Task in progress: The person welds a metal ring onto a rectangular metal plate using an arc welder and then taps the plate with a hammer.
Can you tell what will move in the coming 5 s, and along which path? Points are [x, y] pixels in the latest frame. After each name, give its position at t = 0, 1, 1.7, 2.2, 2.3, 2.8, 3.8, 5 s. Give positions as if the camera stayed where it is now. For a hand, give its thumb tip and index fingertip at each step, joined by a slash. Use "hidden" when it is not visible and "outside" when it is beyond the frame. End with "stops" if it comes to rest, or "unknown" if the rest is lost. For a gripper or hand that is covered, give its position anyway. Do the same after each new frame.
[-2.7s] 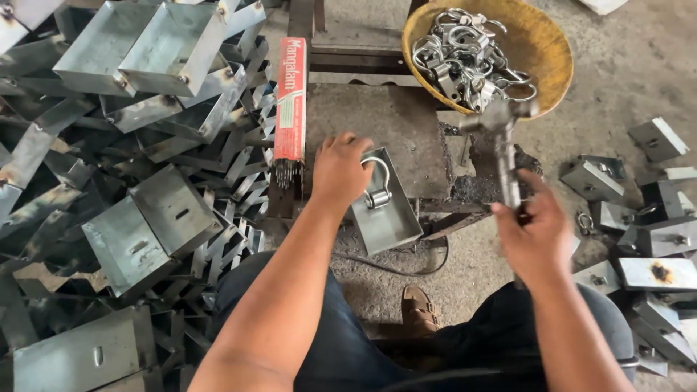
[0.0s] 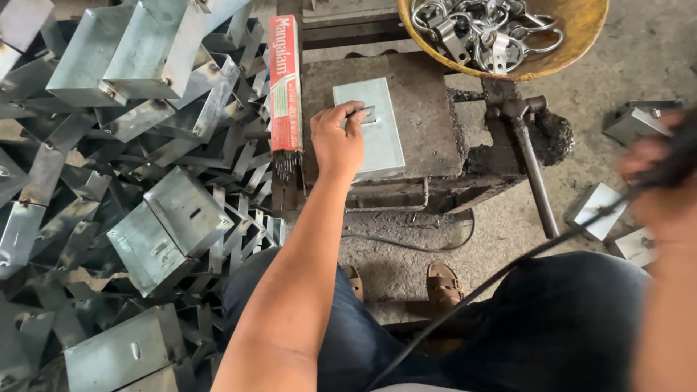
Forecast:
black welding electrode holder with cable: [670, 163] [521, 150] [480, 180] [478, 180] [480, 180] [487, 176] [475, 179] [461, 177]
right hand: [672, 118]/[662, 118] [496, 187]/[530, 137] [471, 216]/[489, 167] [470, 216]/[485, 170] [472, 215]/[489, 168] [479, 212]/[492, 170] [467, 209]/[480, 171] [451, 202]/[474, 167]

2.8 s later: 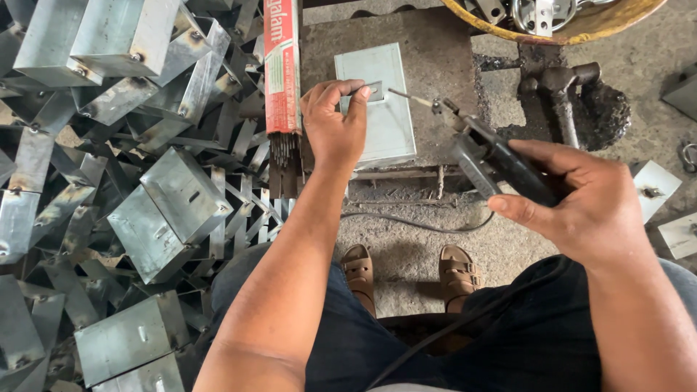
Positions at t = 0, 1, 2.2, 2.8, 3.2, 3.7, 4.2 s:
black welding electrode holder with cable: [504, 162] [490, 166] [473, 165] [456, 169] [452, 167] [447, 167] hidden
left hand: [366, 93]/[361, 89] [363, 93]/[358, 89] [357, 102]/[355, 90] [361, 100]/[357, 92] [356, 96]/[345, 87] stops
right hand: [492, 205]/[511, 153] [478, 201]/[497, 155] [458, 196]/[490, 150] [440, 206]/[471, 156] [436, 204]/[466, 156] [430, 202]/[462, 152] [441, 192]/[480, 143]

